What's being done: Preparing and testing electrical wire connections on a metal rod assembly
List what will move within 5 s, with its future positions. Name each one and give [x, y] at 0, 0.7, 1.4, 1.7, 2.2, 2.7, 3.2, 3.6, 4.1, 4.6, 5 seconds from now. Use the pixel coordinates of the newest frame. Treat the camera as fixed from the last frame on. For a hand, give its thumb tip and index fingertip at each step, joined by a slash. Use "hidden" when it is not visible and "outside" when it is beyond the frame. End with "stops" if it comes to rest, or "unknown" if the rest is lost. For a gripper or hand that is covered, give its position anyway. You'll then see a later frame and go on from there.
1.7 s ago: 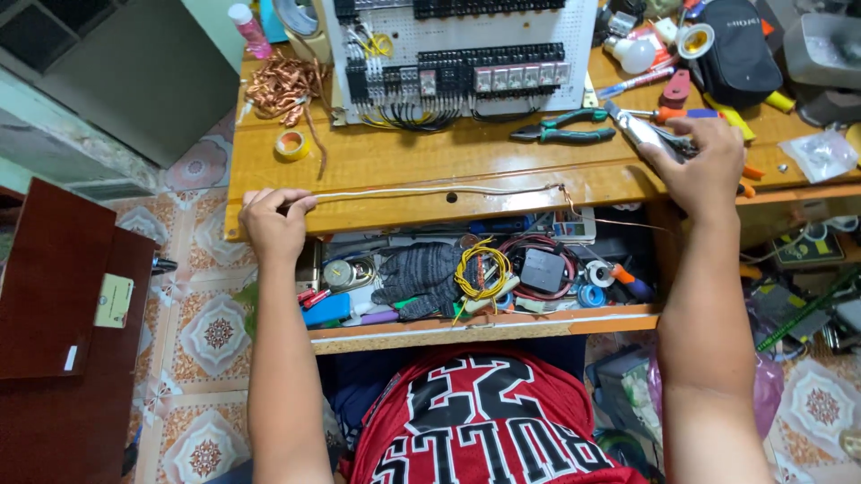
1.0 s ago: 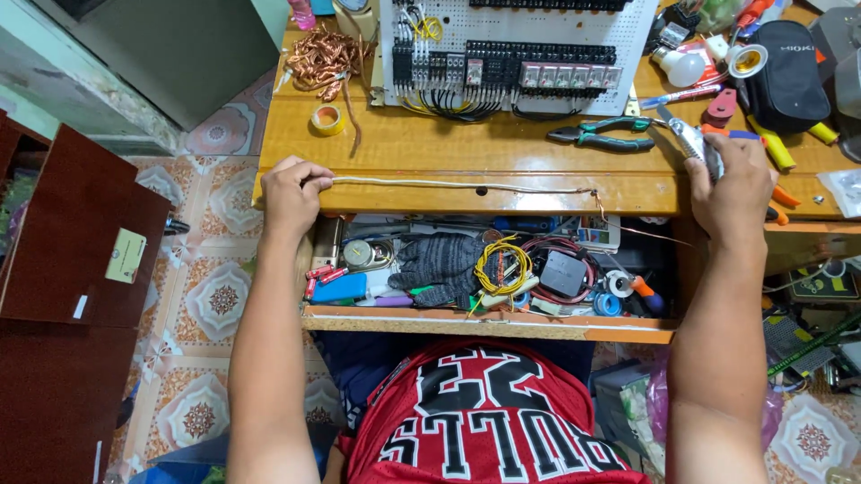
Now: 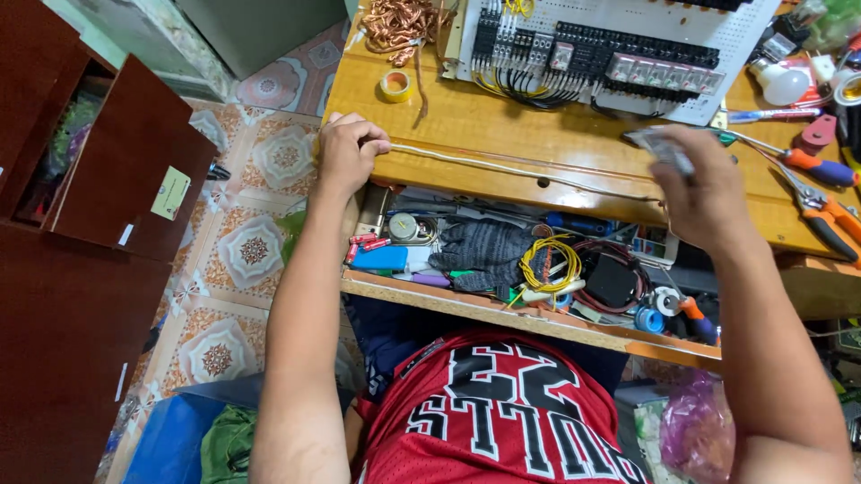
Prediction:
white insulated wire with stripped copper end: [518, 171] [561, 181] [556, 184] [562, 186] [408, 147] [550, 181] [550, 181] [551, 181] [541, 172] [543, 173] [548, 173]
silver utility knife: [665, 149] [436, 146] [434, 144] [433, 145] [423, 144] [495, 149] [497, 149] [496, 147] [497, 147] [503, 152] [509, 153]
left hand: [385, 142]/[387, 143] [387, 140]/[381, 140] [386, 142]/[368, 151] [388, 139]/[362, 154] [383, 132]/[362, 146] stops
right hand: [657, 167]/[661, 130] [435, 156]/[428, 141] [435, 151]/[427, 140] [435, 152]/[426, 140] [424, 149]/[425, 142] [413, 149]/[408, 149] [408, 147]/[410, 151] [405, 142]/[413, 149] [402, 144]/[413, 149] [407, 147]/[418, 155] [415, 148]/[423, 154]

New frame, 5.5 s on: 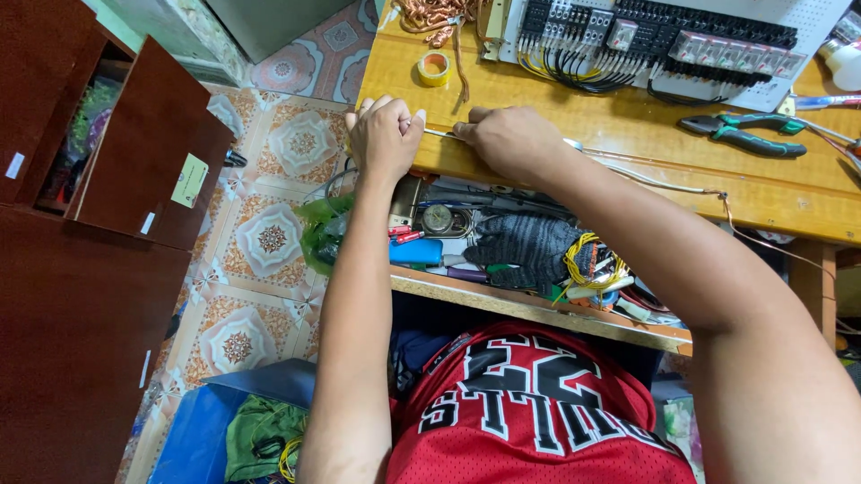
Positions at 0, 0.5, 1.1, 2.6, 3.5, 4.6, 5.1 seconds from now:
white insulated wire with stripped copper end: [603, 163] [605, 161] [603, 163] [613, 164] [471, 138] [484, 147] [478, 153]
silver utility knife: [570, 144] [581, 148] [580, 149] [590, 150] [603, 154] [622, 175] [607, 178]
left hand: [421, 117]/[402, 133] [423, 117]/[403, 132] [448, 125]/[421, 122] [438, 111]/[420, 129] [435, 114]/[419, 130] [450, 116]/[423, 124] [443, 131]/[451, 137]
right hand: [468, 136]/[468, 142] [478, 140]/[477, 142] [480, 140]/[482, 145] [485, 140]/[482, 140] [501, 148]/[496, 141] [526, 161]/[516, 155] [508, 166]/[494, 148]

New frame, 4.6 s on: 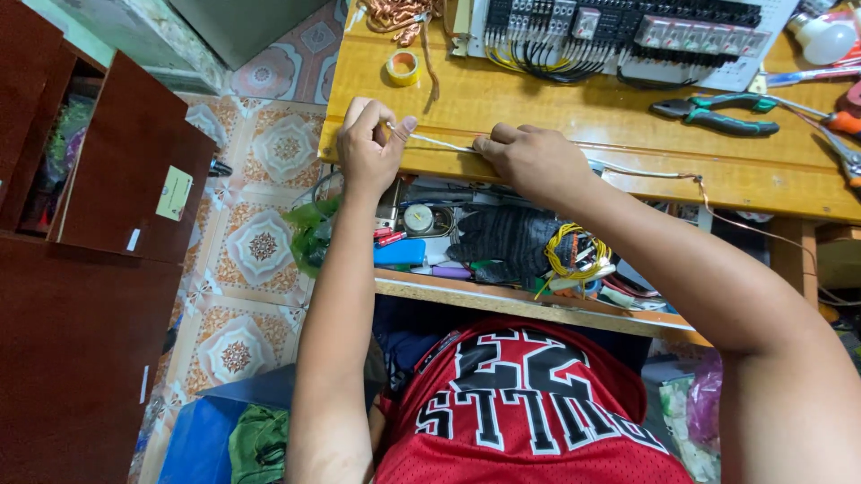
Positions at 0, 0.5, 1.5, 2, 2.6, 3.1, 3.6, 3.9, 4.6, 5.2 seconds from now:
white insulated wire with stripped copper end: [455, 147] [447, 153] [444, 150] [445, 149] [445, 150] [450, 151] [458, 151] [461, 152] [474, 156] [473, 156]
silver utility knife: [592, 167] [578, 170] [580, 157] [581, 160] [581, 164] [587, 167] [604, 152] [606, 161] [625, 152] [496, 154]
left hand: [417, 118]/[392, 126] [410, 133]/[420, 138] [421, 134]/[415, 154] [423, 134]/[414, 154] [421, 132]/[416, 153] [420, 131]/[415, 151] [418, 128]/[413, 152] [420, 128]/[417, 150] [422, 130]/[417, 152] [424, 138]/[418, 157]
right hand: [496, 158]/[487, 152] [480, 164]/[465, 146] [471, 156]/[473, 158] [474, 158]/[475, 157] [479, 158]/[473, 153] [485, 161]/[478, 152] [497, 158]/[492, 152] [499, 163]/[498, 155] [514, 158]/[513, 159] [509, 163]/[506, 160]

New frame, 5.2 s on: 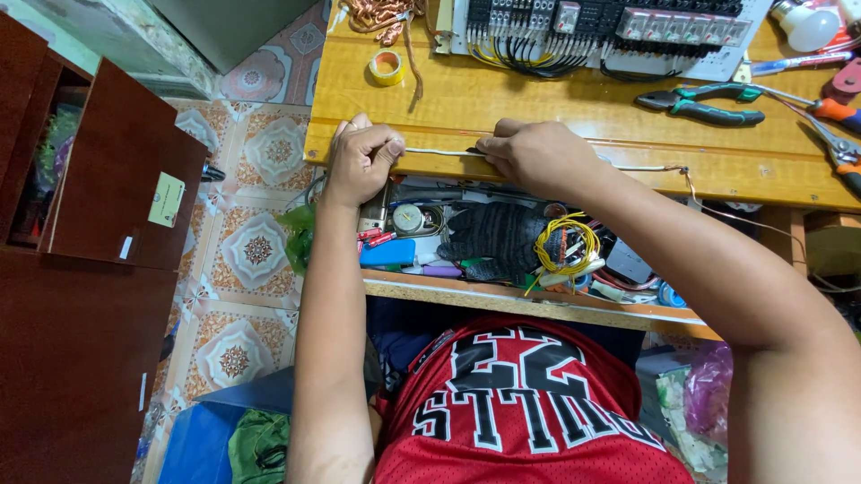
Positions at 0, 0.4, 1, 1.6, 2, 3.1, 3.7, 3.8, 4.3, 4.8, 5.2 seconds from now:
white insulated wire with stripped copper end: [455, 153] [445, 151] [445, 152] [451, 153] [456, 154] [463, 152] [466, 151] [466, 151] [477, 153] stops
silver utility knife: [479, 151] [588, 157] [591, 159] [601, 160] [605, 164] [616, 158] [625, 158] [626, 155] [627, 157] [627, 145] [633, 145]
left hand: [405, 136]/[400, 156] [403, 142]/[402, 158] [404, 139]/[401, 156] [403, 137]/[399, 154] [401, 134]/[399, 152] [399, 134]/[397, 151] [403, 120]/[414, 127] [414, 117]/[431, 117] [447, 143]/[427, 88] [438, 120]/[442, 124] [431, 117]/[439, 121]
right hand: [492, 159]/[489, 156] [479, 158]/[480, 160] [487, 159]/[481, 156] [499, 160]/[487, 156] [504, 160]/[489, 154] [511, 158]/[499, 153] [516, 159]/[507, 155] [515, 159]/[507, 156] [516, 162]/[503, 149] [517, 157]/[523, 155] [528, 153]/[511, 146]

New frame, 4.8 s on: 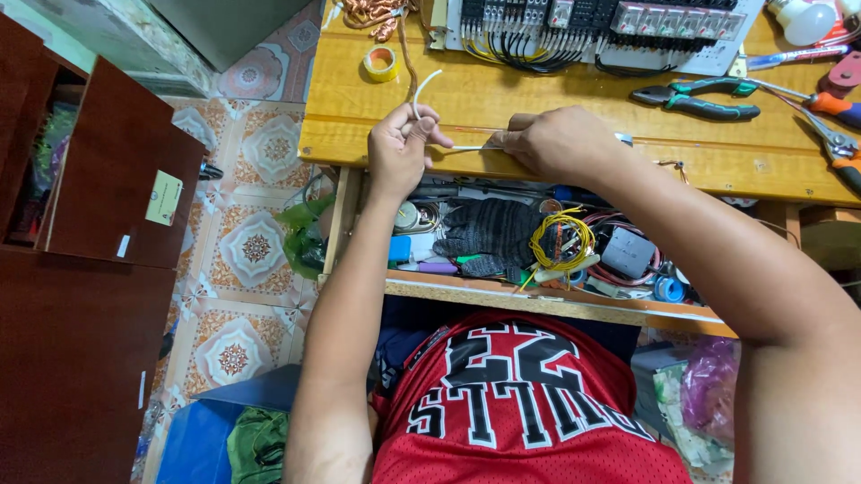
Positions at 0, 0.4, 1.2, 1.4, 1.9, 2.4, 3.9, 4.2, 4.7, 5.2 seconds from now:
white insulated wire with stripped copper end: [468, 148] [472, 145] [481, 144] [472, 143] [483, 142] [481, 151] [478, 151] [483, 150] stops
silver utility knife: [622, 140] [628, 141] [638, 138] [639, 137] [639, 136] [506, 148] [631, 150] [633, 149] [636, 148] [647, 150]
left hand: [433, 116]/[437, 120] [425, 114]/[433, 118] [455, 136]/[459, 101] [432, 131]/[406, 91] [463, 172]/[461, 145] [460, 155]/[456, 150] [463, 145]/[454, 150] stops
right hand: [512, 153]/[519, 151] [523, 149]/[506, 142] [524, 148]/[517, 147] [525, 150]/[523, 149] [525, 150]/[523, 149] [524, 156]/[526, 153] [518, 156]/[517, 155] [518, 155]/[515, 154] [525, 155]/[525, 157] [533, 156]/[536, 158]

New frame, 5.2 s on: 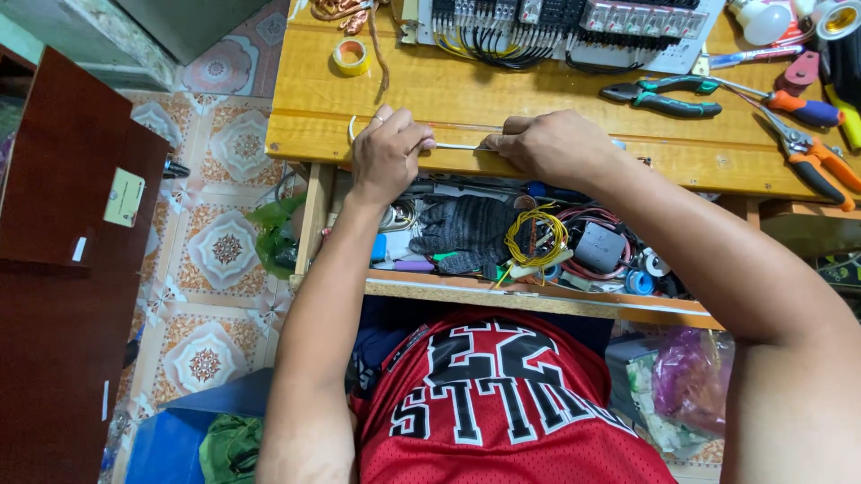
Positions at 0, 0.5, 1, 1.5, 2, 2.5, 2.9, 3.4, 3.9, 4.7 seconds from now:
white insulated wire with stripped copper end: [461, 147] [470, 147] [462, 145] [462, 146] [465, 146] [472, 145] [472, 146] [474, 145] [478, 146] [481, 147]
silver utility knife: [618, 145] [623, 146] [618, 149] [616, 150] [620, 142] [629, 143] [631, 144] [635, 148] [643, 152] [649, 144]
right hand: [507, 151]/[510, 153] [513, 151]/[505, 150] [510, 154]/[503, 154] [511, 153]/[499, 151] [515, 147]/[499, 144] [519, 148]/[506, 143] [521, 150]/[510, 147] [524, 151]/[520, 153] [531, 154]/[526, 156] [537, 155]/[537, 152]

